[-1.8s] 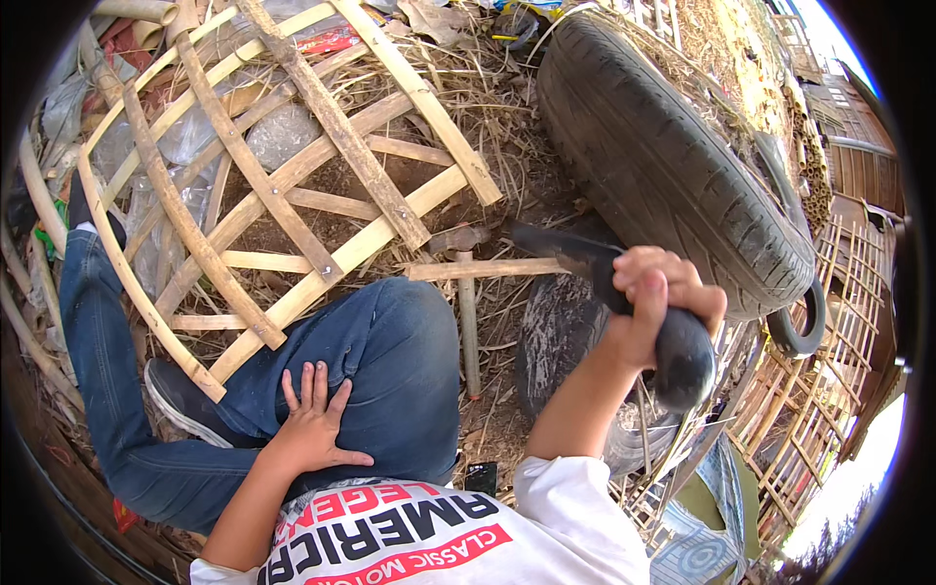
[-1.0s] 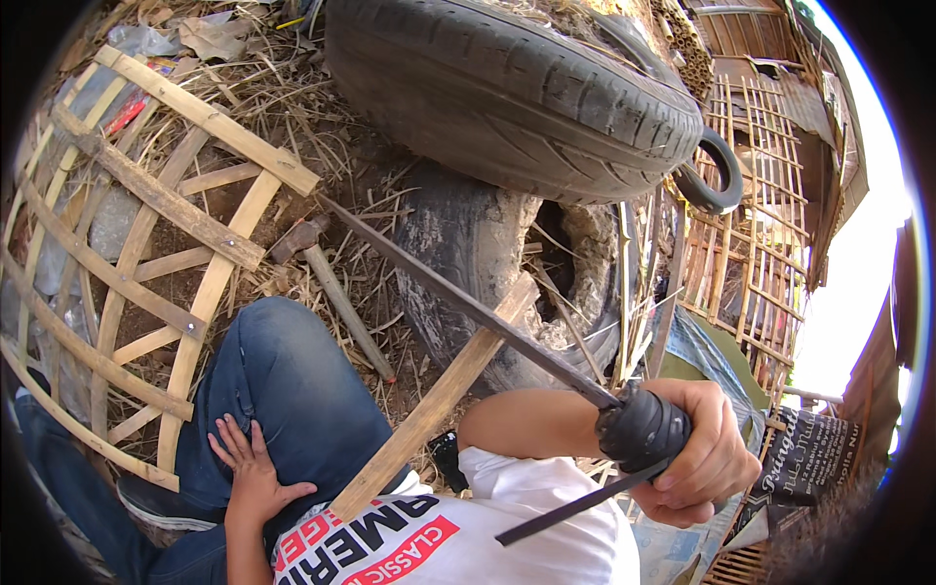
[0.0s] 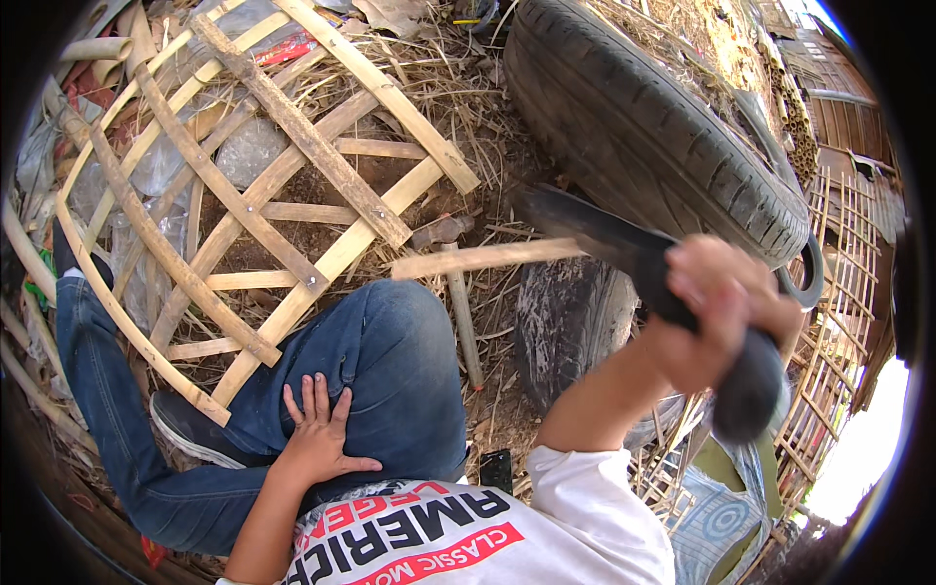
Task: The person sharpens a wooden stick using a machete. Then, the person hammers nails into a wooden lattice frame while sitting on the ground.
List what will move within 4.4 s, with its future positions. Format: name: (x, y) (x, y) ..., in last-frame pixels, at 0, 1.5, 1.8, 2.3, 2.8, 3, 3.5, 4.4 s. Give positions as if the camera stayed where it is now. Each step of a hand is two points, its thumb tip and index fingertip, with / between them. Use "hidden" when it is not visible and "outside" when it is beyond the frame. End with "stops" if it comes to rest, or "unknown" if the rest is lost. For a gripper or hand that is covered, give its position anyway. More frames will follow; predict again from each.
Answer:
black-handled machete: (643, 260) (594, 417) (592, 412) (597, 370) (591, 390) (629, 372) (623, 367) (585, 363)
short bamboo stick: (494, 256) (542, 367) (539, 372) (557, 357) (546, 357) (574, 372) (576, 359) (533, 340)
right hand: (676, 244)/(696, 268) (551, 526)/(593, 473) (572, 479)/(560, 478) (541, 446)/(547, 449) (550, 464)/(554, 467) (555, 463)/(566, 464) (552, 457)/(556, 456) (545, 453)/(549, 454)

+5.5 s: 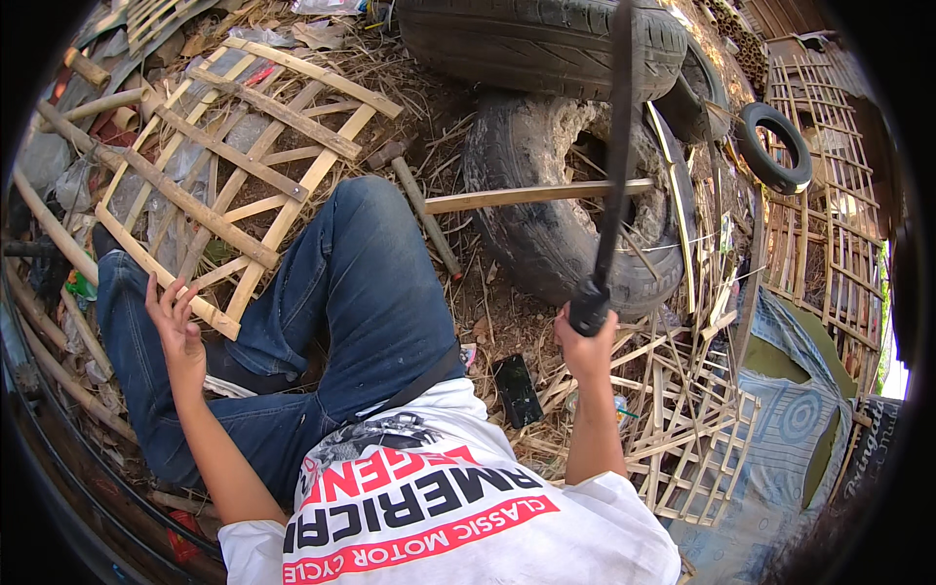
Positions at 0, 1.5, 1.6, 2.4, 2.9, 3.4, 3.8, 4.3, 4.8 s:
black-handled machete: (617, 168) (517, 199) (507, 194) (495, 167) (496, 198) (501, 102) (446, 85) (425, 65) (441, 71)
short bamboo stick: (534, 195) (337, 331) (339, 330) (453, 241) stops
left hand: (189, 330)/(153, 272) (319, 366)/(308, 330) (324, 363)/(318, 329) (436, 236)/(424, 226) (356, 264)/(344, 245) (346, 259)/(338, 239) (339, 262)/(330, 242) (335, 258)/(326, 238) (336, 254)/(328, 236)
right hand: (555, 325)/(559, 327) (519, 341)/(523, 333) (510, 344)/(515, 333) (505, 338)/(507, 324) (536, 264)/(540, 217) (557, 97)/(583, 68) (471, 59)/(510, 54) (471, 29)/(472, 46) (494, 23)/(496, 39)

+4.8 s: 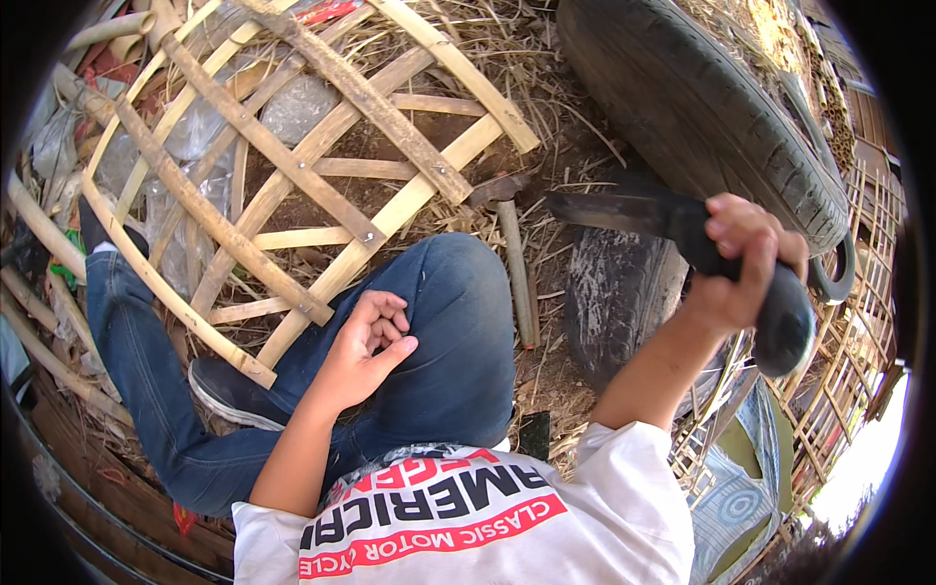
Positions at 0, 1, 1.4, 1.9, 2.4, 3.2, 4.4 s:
black-handled machete: (673, 222) (689, 261) (676, 263) (683, 267) (683, 241) (749, 260) (645, 198)
left hand: (417, 343)/(406, 308) (417, 351)/(409, 312) (418, 353)/(408, 315) (418, 362)/(413, 321) stops
right hand: (783, 248)/(766, 262) (772, 332)/(760, 309) (747, 306)/(739, 298) (750, 318)/(744, 309) (770, 322)/(765, 306) (857, 391)/(839, 381) (752, 213)/(744, 231)

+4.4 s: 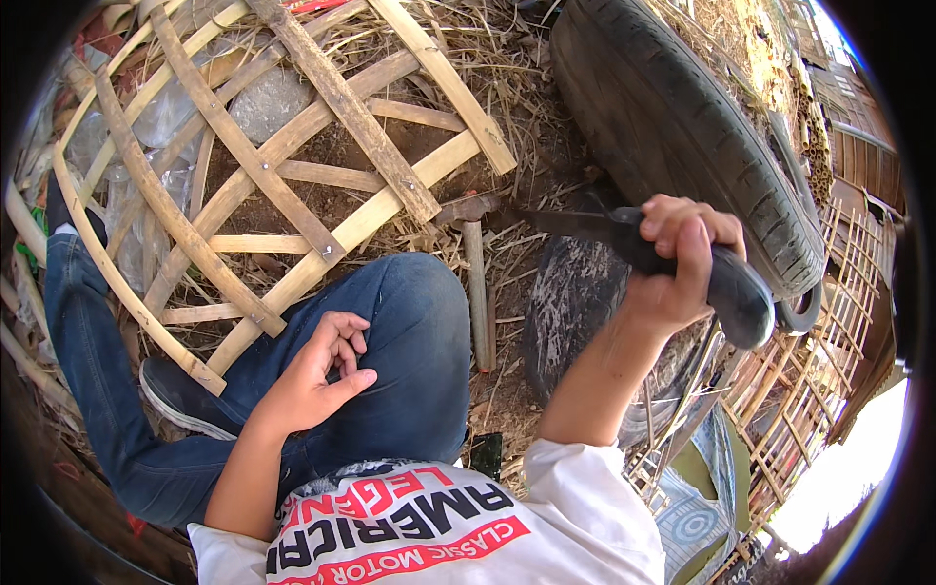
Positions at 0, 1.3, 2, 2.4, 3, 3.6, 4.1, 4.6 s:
black-handled machete: (622, 234) (745, 486) (692, 466) (675, 375) (584, 194) (676, 249) (686, 246) (697, 179)
left hand: (372, 383)/(367, 331) (365, 366)/(361, 321) (364, 365)/(360, 321) (365, 366)/(359, 323) (365, 369)/(359, 323) (369, 380)/(365, 330) stops
right hand: (733, 259)/(723, 275) (800, 540)/(791, 534) (736, 559)/(730, 551) (742, 420)/(734, 418) (654, 152)/(653, 168) (729, 174)/(731, 186) (757, 176)/(757, 194) (752, 95)/(744, 121)

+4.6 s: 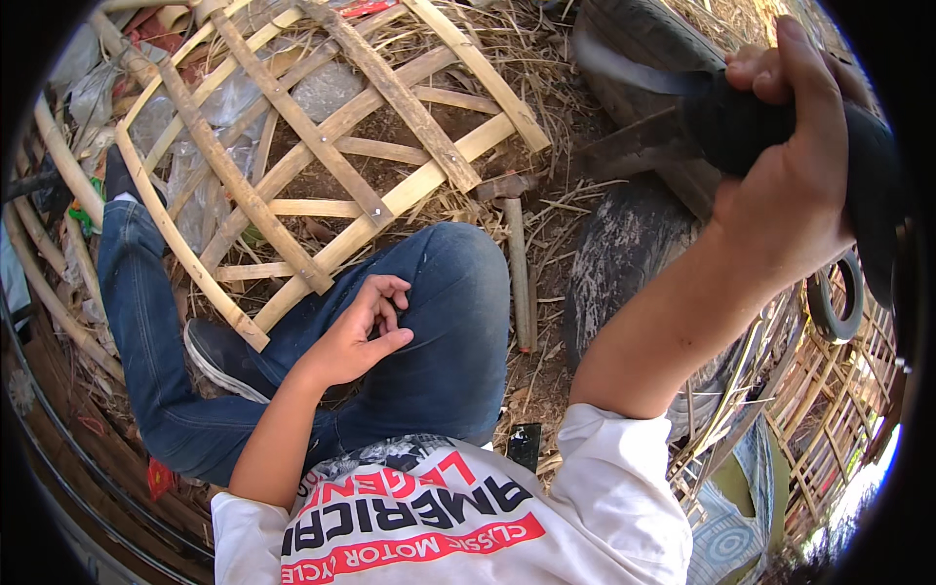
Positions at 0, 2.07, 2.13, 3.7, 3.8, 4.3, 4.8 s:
black-handled machete: (702, 132) (673, 213) (670, 212) (569, 210) stops
short bamboo stick: (531, 303) (531, 303) (531, 303) (531, 303) (531, 303) (543, 306) (540, 348)
left hand: (410, 339)/(409, 288) (411, 348)/(411, 291) (410, 349)/(409, 292) (351, 345)/(342, 300) (318, 341)/(308, 298) (251, 322)/(234, 287) (187, 298)/(175, 277)
right hand: (707, 31)/(709, 54) (741, 211)/(742, 227) (742, 206)/(742, 222) (525, 326)/(526, 323) (534, 343)/(542, 331) (534, 338)/(544, 323) (550, 375)/(552, 379)

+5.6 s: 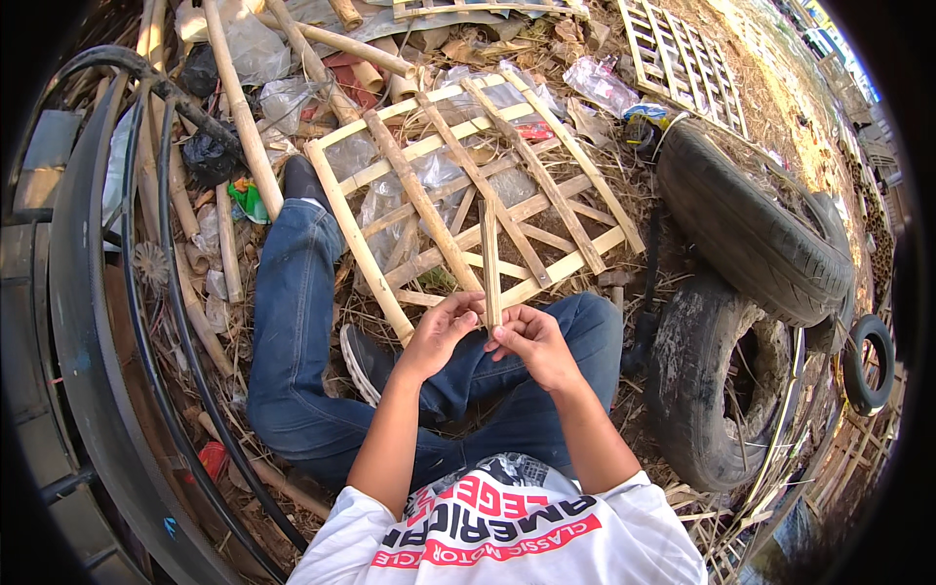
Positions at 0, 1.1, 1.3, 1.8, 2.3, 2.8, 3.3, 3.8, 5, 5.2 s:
short bamboo stick: (491, 268) (550, 244) (568, 283) (580, 320) (537, 257) (511, 198) stops
left hand: (473, 314)/(483, 302) (482, 261)/(460, 230) (480, 256)/(460, 231) (478, 246)/(456, 230) (470, 237)/(447, 219) (473, 247)/(451, 229) (473, 247)/(451, 230) (466, 263)/(447, 243) (478, 224)/(473, 173) (478, 219)/(473, 174)
right hand: (496, 330)/(492, 326) (539, 266)/(533, 267) (557, 311)/(552, 303) (561, 344)/(558, 336) (519, 292)/(514, 285) (495, 233)/(502, 222) (490, 244)/(504, 225) (492, 371)/(493, 346) (498, 214)/(541, 186) (498, 211)/(538, 188)

